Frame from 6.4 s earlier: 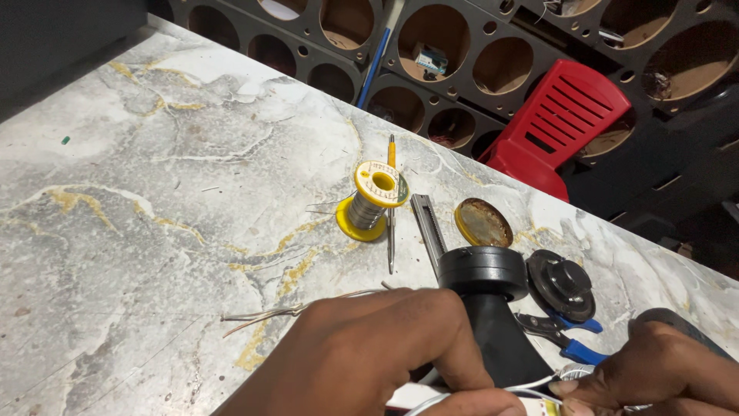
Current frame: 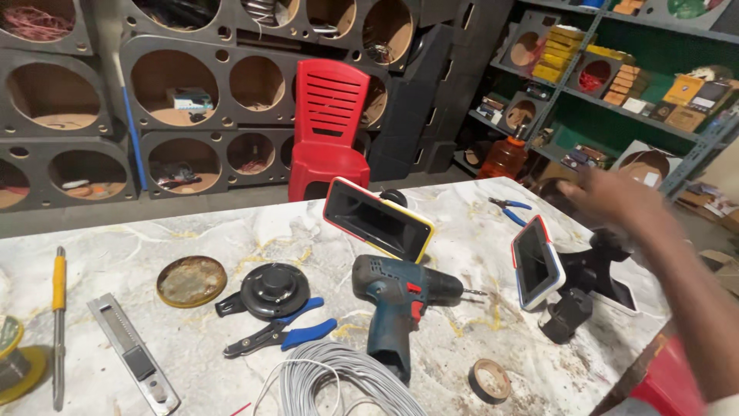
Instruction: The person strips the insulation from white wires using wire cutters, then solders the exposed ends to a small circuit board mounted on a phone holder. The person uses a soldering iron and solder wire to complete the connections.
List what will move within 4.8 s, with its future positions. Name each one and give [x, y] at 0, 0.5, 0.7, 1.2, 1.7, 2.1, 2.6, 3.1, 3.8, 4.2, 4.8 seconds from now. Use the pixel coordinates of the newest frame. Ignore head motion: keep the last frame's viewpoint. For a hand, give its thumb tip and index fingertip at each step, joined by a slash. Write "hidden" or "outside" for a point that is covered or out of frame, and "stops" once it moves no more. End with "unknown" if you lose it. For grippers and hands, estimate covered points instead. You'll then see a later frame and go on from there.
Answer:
black horn tweeter with blue, yellow and white rim: [595, 275] [640, 242] [633, 188] [360, 329] [300, 366] [271, 390] [289, 405] [292, 410] outside [226, 414] [241, 408]
white wire with stripped ends: [306, 367] [306, 367] [306, 367] [158, 395] [170, 397] [133, 397] outside outside outside outside outside
right hand: [549, 184]/[571, 181] [631, 220]/[660, 213] [642, 210]/[682, 176] [419, 258]/[395, 297] [346, 297]/[325, 324] [343, 389]/[324, 366] outside/[373, 414] outside outside/[205, 372] outside/[234, 390] outside/[237, 411]

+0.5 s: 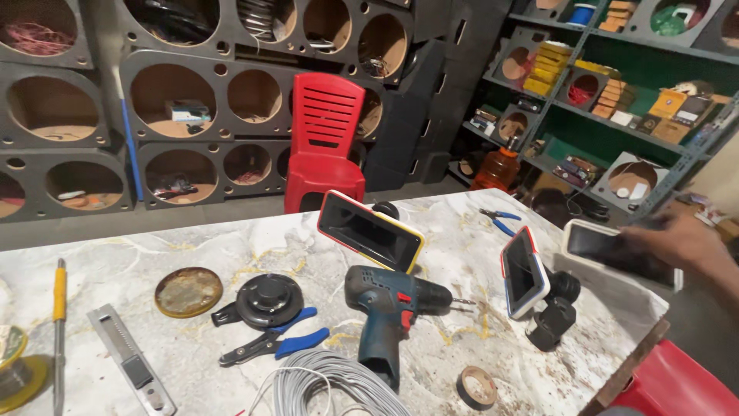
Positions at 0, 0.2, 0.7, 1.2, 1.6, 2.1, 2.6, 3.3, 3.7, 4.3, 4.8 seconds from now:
black horn tweeter with blue, yellow and white rim: [624, 252] [612, 202] [351, 338] [293, 374] [265, 398] [283, 414] outside outside outside [235, 415] [247, 409]
white wire with stripped ends: [298, 372] [298, 372] [153, 406] [166, 407] [129, 407] outside outside outside outside outside outside
right hand: [615, 231]/[642, 224] [622, 222]/[658, 189] [408, 269]/[386, 307] [338, 307]/[318, 334] [335, 397]/[316, 374] outside outside outside/[202, 381] outside/[229, 397] outside outside/[251, 409]

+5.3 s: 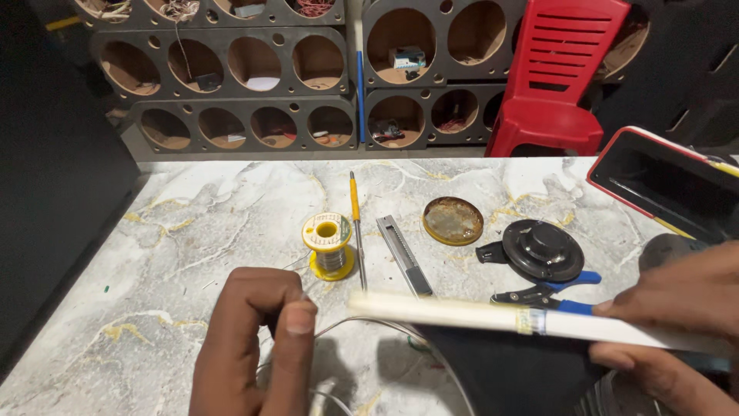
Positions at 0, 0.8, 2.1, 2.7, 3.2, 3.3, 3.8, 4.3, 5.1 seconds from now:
black horn tweeter with blue, yellow and white rim: [520, 352] [477, 359] [470, 363] [470, 361] [477, 364] [479, 365] [470, 356] [470, 350] [474, 346]
white wire with stripped ends: [314, 303] [435, 392] [438, 393] [438, 397] [437, 392] [438, 393] [436, 400] [438, 397] [444, 393]
left hand: [308, 310]/[304, 314] [417, 398]/[397, 397] [421, 407]/[402, 402] [424, 407]/[405, 403] [422, 410]/[411, 394] [421, 410]/[409, 397] [420, 405]/[399, 405] [418, 399]/[396, 408] [417, 389]/[401, 397]
right hand: [577, 362]/[570, 326] outside [525, 412]/[500, 376] [530, 398]/[520, 373] [521, 376]/[516, 363] [525, 378]/[524, 361] [581, 297]/[563, 276] [556, 337]/[551, 306] [528, 327]/[526, 313]

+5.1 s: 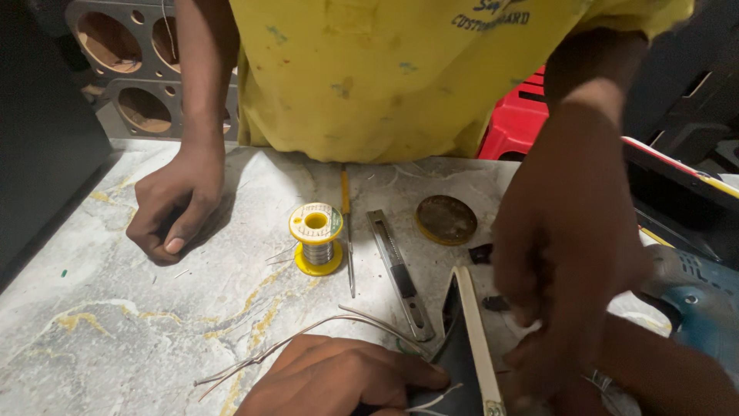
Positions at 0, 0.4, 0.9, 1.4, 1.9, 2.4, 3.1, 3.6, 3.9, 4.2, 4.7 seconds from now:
black horn tweeter with blue, yellow and white rim: [468, 352] [473, 370] [463, 361] [463, 356] [457, 361] [457, 358] [493, 361] [489, 359] [485, 357] [484, 356] [478, 354]
left hand: [405, 396]/[388, 404] [406, 403]/[377, 413] [405, 408]/outside [403, 402]/outside [398, 406]/outside [394, 404]/[384, 408] outside outside outside outside [394, 415]/[401, 401]
right hand: [517, 334]/[515, 319] [536, 372]/[536, 366] [517, 360]/[510, 351] [514, 336]/[502, 320] [546, 383]/[540, 364] [533, 398]/[521, 370] outside outside outside outside outside

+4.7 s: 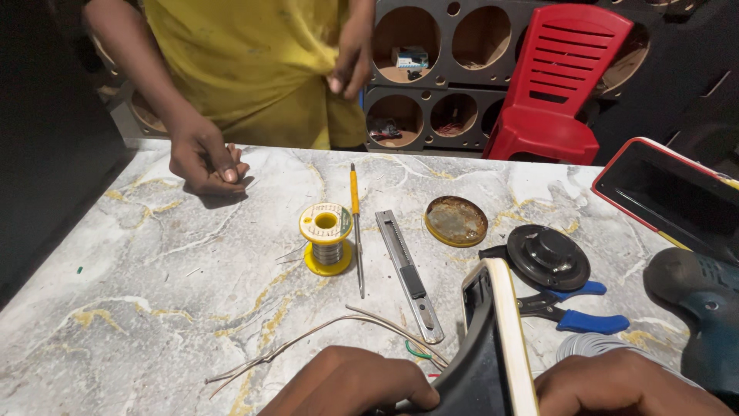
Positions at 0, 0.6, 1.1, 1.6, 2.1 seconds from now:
black horn tweeter with blue, yellow and white rim: [487, 358] [457, 373] [453, 387] [376, 409] outside
white wire with stripped ends: hidden [423, 367] [399, 358] outside outside
left hand: outside/[410, 404] [414, 398]/[408, 373] outside/[411, 406] outside outside
right hand: outside [499, 383]/[496, 351] [542, 360]/[513, 317] outside/[511, 384] outside

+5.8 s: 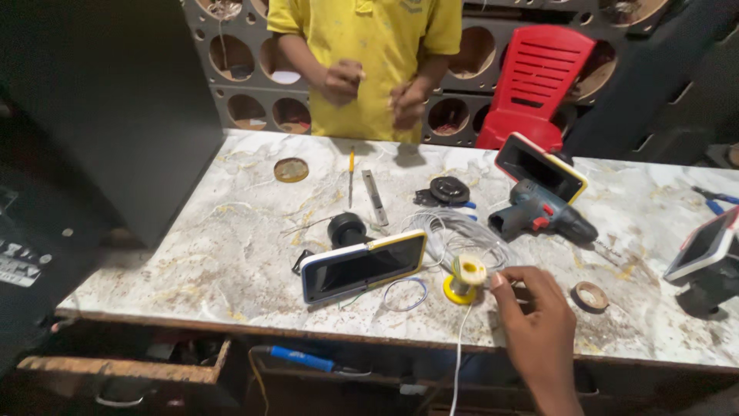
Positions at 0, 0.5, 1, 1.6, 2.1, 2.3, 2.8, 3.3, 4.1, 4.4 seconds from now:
black horn tweeter with blue, yellow and white rim: [360, 261] [360, 261] [360, 261] [360, 261] [360, 261] [360, 261] [360, 261] [378, 260] [387, 265] [388, 262]
yellow spool of solder wire: [465, 280] [482, 294] [545, 295] stops
white wire with stripped ends: [461, 335] [461, 335] [436, 357] [350, 265] [340, 286] [346, 288] [350, 289] [383, 298] [422, 309] [422, 309]
blue soldering iron with yellow cord: [303, 358] [303, 358] [303, 358] [303, 358] [314, 366] [313, 362] [407, 361] [409, 361] [398, 369] [396, 368]
right hand: [497, 280]/[497, 279] [537, 298]/[547, 283] [540, 302]/[553, 283] [321, 384]/[324, 378] [308, 337]/[279, 328] [340, 340]/[324, 349] [441, 359]/[434, 361] [439, 365]/[451, 361] [408, 376]/[410, 379] [404, 368]/[399, 371]

